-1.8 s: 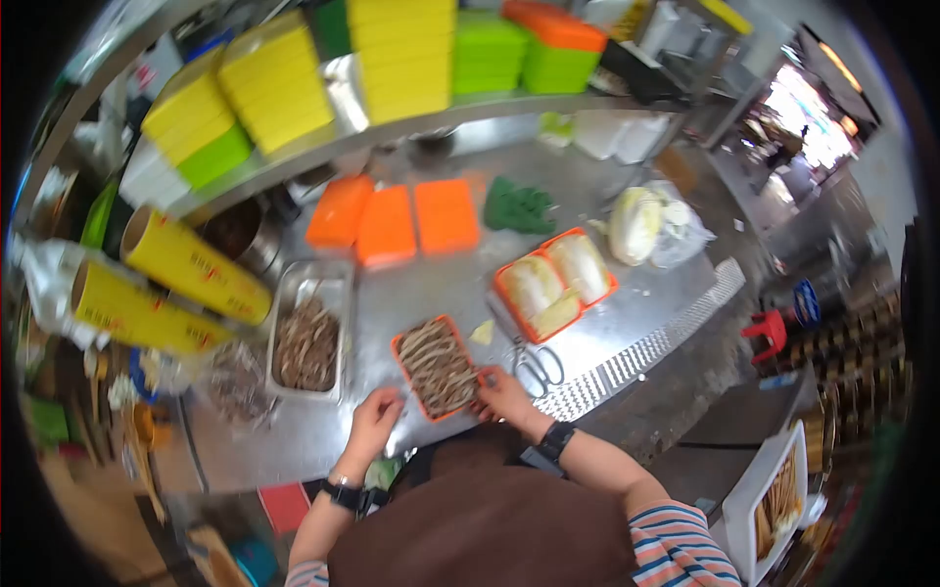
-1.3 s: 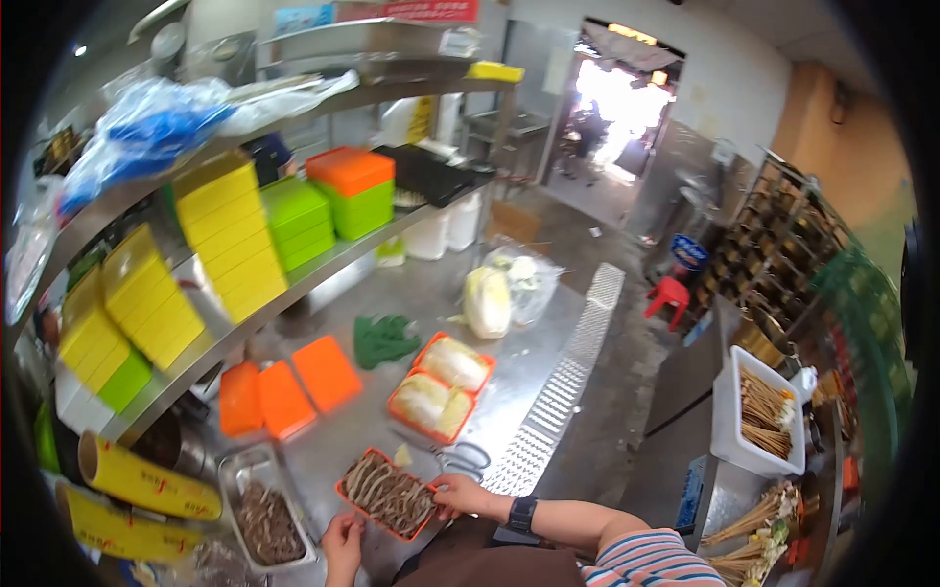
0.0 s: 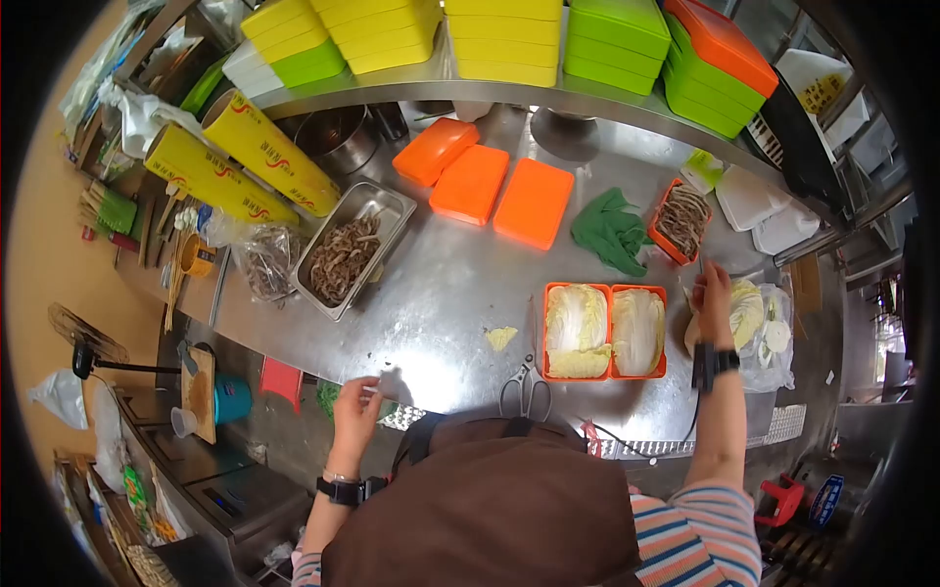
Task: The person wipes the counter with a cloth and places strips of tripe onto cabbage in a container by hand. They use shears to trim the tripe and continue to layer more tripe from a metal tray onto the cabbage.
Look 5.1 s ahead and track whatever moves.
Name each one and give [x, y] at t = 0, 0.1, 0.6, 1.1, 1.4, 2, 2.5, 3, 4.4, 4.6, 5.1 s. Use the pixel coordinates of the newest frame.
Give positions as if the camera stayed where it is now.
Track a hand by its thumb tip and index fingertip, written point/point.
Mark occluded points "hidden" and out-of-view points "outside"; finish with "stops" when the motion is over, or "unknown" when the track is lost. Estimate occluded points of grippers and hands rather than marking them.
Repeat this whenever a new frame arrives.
metal kitchen shears: [526, 382] [526, 382] [521, 379] [514, 389] [613, 459] [646, 438] [669, 421] stops
green cloth: [611, 230] [611, 230] [611, 230] [611, 230] [611, 230] [611, 230] [600, 221] [531, 303] [509, 388] [392, 365] [266, 403]
orange container with cabbage leaves: [577, 332] [577, 332] [577, 332] [577, 332] [577, 332] [576, 329] [606, 334] stops
orange container with cabbage leaves: [637, 332] [637, 332] [637, 332] [637, 332] [637, 332] [638, 330] [652, 332] [664, 333] stops
small cabbage leaf scrap: [501, 338] [501, 338] [501, 338] [501, 338] [501, 338] [501, 338] [501, 338] [501, 338] [501, 338] [379, 390] hidden
left hand: [377, 394]/[373, 381] [377, 382]/[372, 367] [318, 350]/[313, 336] [317, 337]/[319, 325] [356, 366]/[361, 360] [530, 352]/[541, 312] [541, 366]/[549, 338] [380, 411]/[383, 400] [323, 458]/[326, 451] [318, 465]/[320, 458] [307, 497]/[307, 490]
right hand: [708, 261]/[702, 264] [691, 296]/[687, 294] [508, 415]/[515, 387] [506, 425]/[524, 406] [602, 470]/[627, 462] [670, 347]/[674, 334] [591, 234]/[605, 202] [534, 287]/[538, 254] [499, 408]/[511, 375] [392, 389]/[384, 355] [274, 404]/[255, 396]

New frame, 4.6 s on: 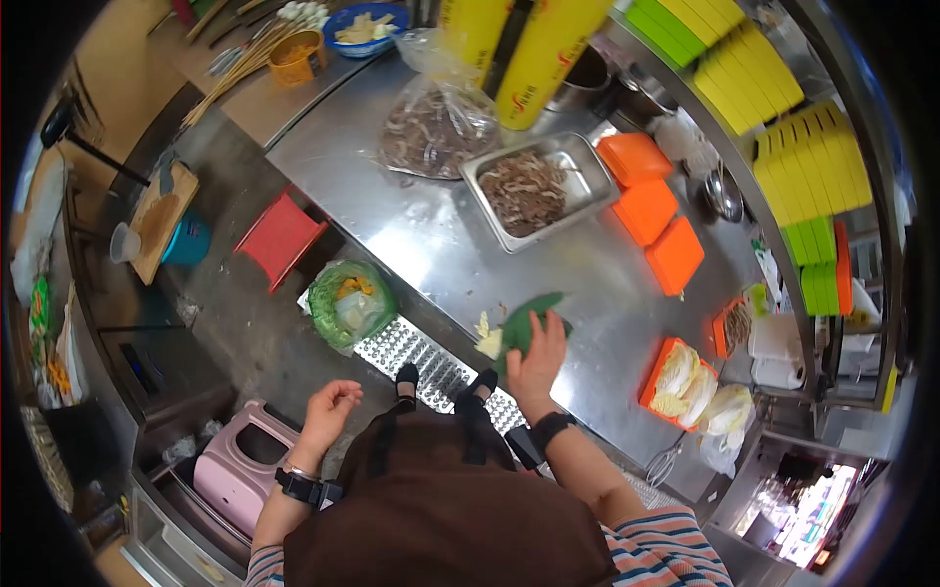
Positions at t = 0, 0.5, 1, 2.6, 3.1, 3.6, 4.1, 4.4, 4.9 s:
green cloth: [527, 326] [332, 294] [439, 237] hidden hidden hidden [508, 397] [529, 378] [456, 353]
left hand: [352, 397]/[357, 389] [308, 430]/[311, 421] [311, 428]/[312, 420] unknown
right hand: [517, 351]/[535, 314] [342, 303]/[318, 280] [424, 252]/[439, 216] unknown

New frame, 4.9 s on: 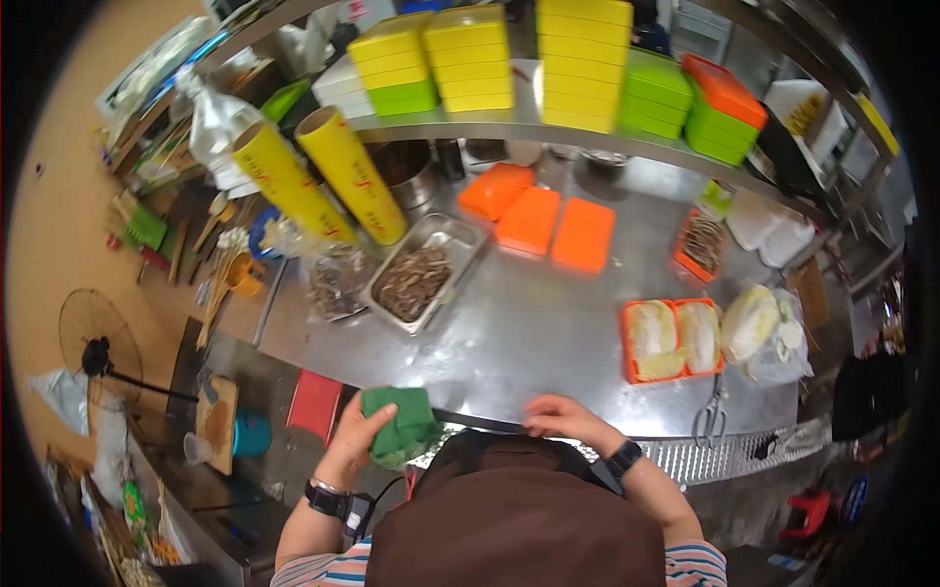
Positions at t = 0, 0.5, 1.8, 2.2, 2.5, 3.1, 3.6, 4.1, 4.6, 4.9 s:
green cloth: [401, 423] [268, 308] [294, 314] stops
orange container with cabbage leaves: [652, 340] [652, 340] [652, 340] [650, 343] [626, 355] [507, 337] [501, 336] [500, 335] [509, 352] [515, 361]
long strip of tripe: hidden hidden hidden hidden hidden hidden hidden [412, 246] [372, 188] [401, 230]
left hand: [393, 407]/[390, 392] [263, 294]/[263, 292] [409, 338]/[413, 343] [421, 350]/[424, 352] [417, 359]/[422, 360] [403, 271]/[405, 269] [427, 266]/[427, 262] [409, 238]/[410, 236] [356, 169]/[359, 168] [375, 182]/[378, 182]
right hand: [534, 418]/[526, 411] [557, 386]/[551, 396] [634, 389]/[628, 391] [674, 375]/[670, 379] [638, 392]/[643, 386] [528, 370]/[537, 363] [549, 378]/[545, 381] [526, 331]/[533, 326] [533, 359]/[543, 337] [532, 325]/[540, 300]

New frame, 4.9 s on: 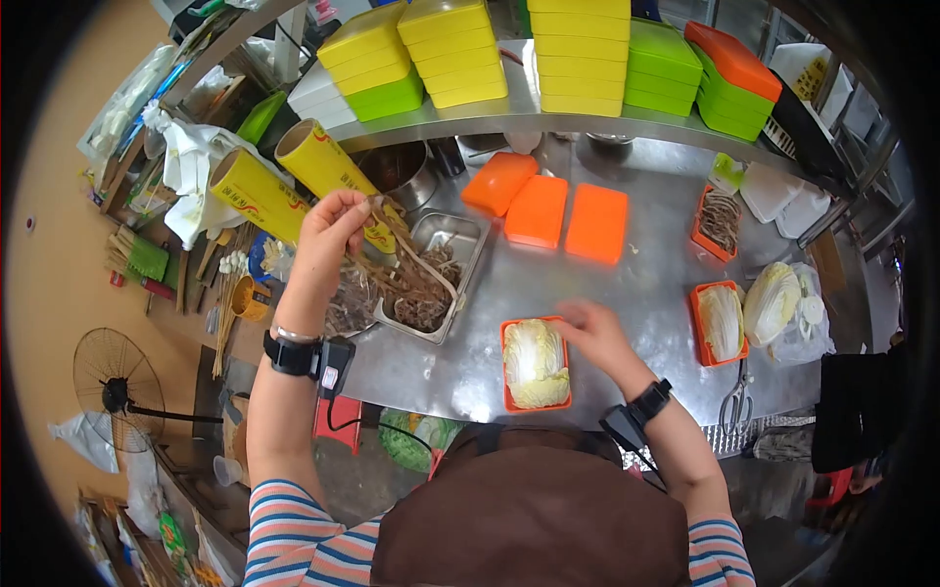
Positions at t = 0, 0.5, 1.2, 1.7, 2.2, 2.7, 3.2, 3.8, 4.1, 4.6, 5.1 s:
metal kitchen shears: [737, 396] [737, 396] [737, 396] [737, 396] [737, 396] [737, 396] [737, 396] [737, 396] [739, 391] [605, 400] [533, 381]
long strip of tripe: [399, 252] [426, 259] [493, 277] [528, 349] [527, 327] [526, 327] [526, 328] [521, 335] [518, 337] [514, 331] [509, 333]
left hand: [363, 204]/[367, 202] [379, 240]/[381, 238] [484, 288]/[487, 276] [495, 349]/[501, 345] [502, 328]/[506, 326] [501, 331]/[501, 327] [501, 333]/[501, 329] [498, 332]/[503, 326] [493, 333]/[498, 326] [491, 339]/[491, 327] [491, 339]/[489, 335]
right hand: [551, 332]/[557, 304] [482, 279]/[476, 284] [510, 272]/[513, 278] [565, 346]/[566, 341] [556, 323]/[557, 318] [559, 324]/[561, 321] [558, 324]/[558, 322] [714, 377]/[723, 365] [732, 423]/[749, 406] [611, 418]/[604, 400] [522, 378]/[524, 393]

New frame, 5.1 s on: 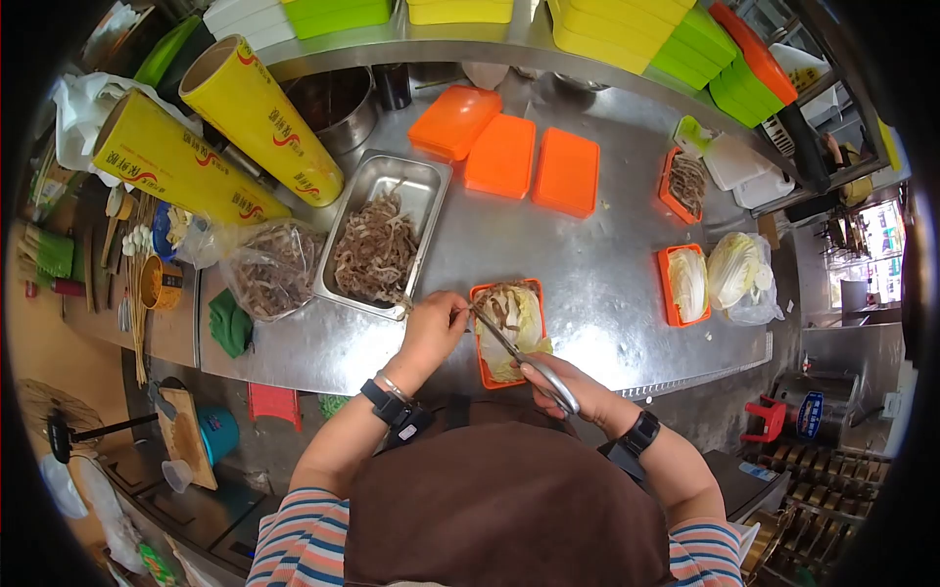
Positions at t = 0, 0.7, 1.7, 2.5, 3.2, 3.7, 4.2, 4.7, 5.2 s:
metal kitchen shears: [526, 361] [609, 326] [614, 323] [614, 323] [614, 323] [605, 307] [608, 326] [610, 380] [528, 366]
long strip of tripe: [485, 302] [472, 314] [454, 323] [516, 303] [506, 297] [500, 298] stops
left hand: [464, 311]/[461, 306] [468, 323]/[466, 312] [425, 322]/[430, 307] [478, 317]/[475, 312] [478, 309]/[478, 304] [459, 300]/[463, 293] [467, 322]/[465, 304] [466, 315]/[464, 309] [464, 308]/[462, 307]
right hand: [523, 365]/[514, 374] [610, 350]/[623, 326] [502, 336]/[504, 329] [552, 302]/[554, 298] [542, 296]/[542, 297] [611, 327]/[612, 306] [623, 361]/[632, 337] [598, 378]/[605, 352] [526, 374]/[530, 393]

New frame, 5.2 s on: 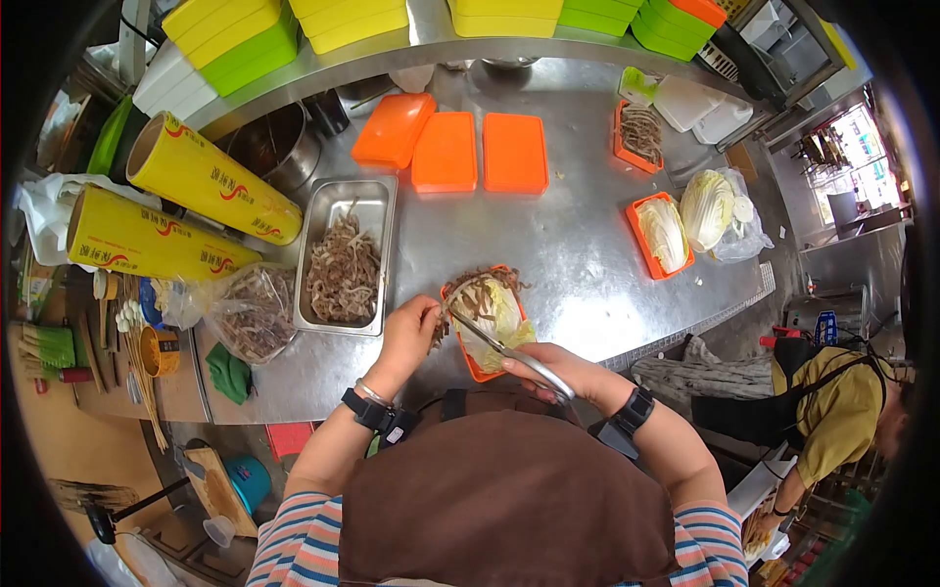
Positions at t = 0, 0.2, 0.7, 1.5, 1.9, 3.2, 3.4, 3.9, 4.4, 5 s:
metal kitchen shears: [508, 352] [505, 350] [584, 301] [594, 291] stops
long strip of tripe: [464, 289] [462, 290] [436, 327] [444, 337] [468, 329] [483, 288] [476, 293] stops
clump of tripe strips: hidden hidden hidden hidden hidden hidden hidden [338, 271] [319, 281] [263, 255]
left hand: [436, 309]/[434, 308] [440, 309]/[437, 308] [426, 310]/[431, 313] [433, 307]/[445, 296] [444, 335]/[445, 317] [453, 313]/[449, 309] [448, 317]/[446, 312] [347, 294]/[346, 288] [305, 270]/[301, 262] [158, 221]/[158, 198]
right hand: [503, 361]/[516, 379] [493, 357]/[507, 373] [577, 326]/[588, 306] [460, 313]/[460, 306] [510, 319]/[510, 312] [516, 289]/[513, 284] [515, 289]/[514, 284] [548, 299]/[545, 293] [445, 292]/[438, 276] [346, 252]/[324, 270]

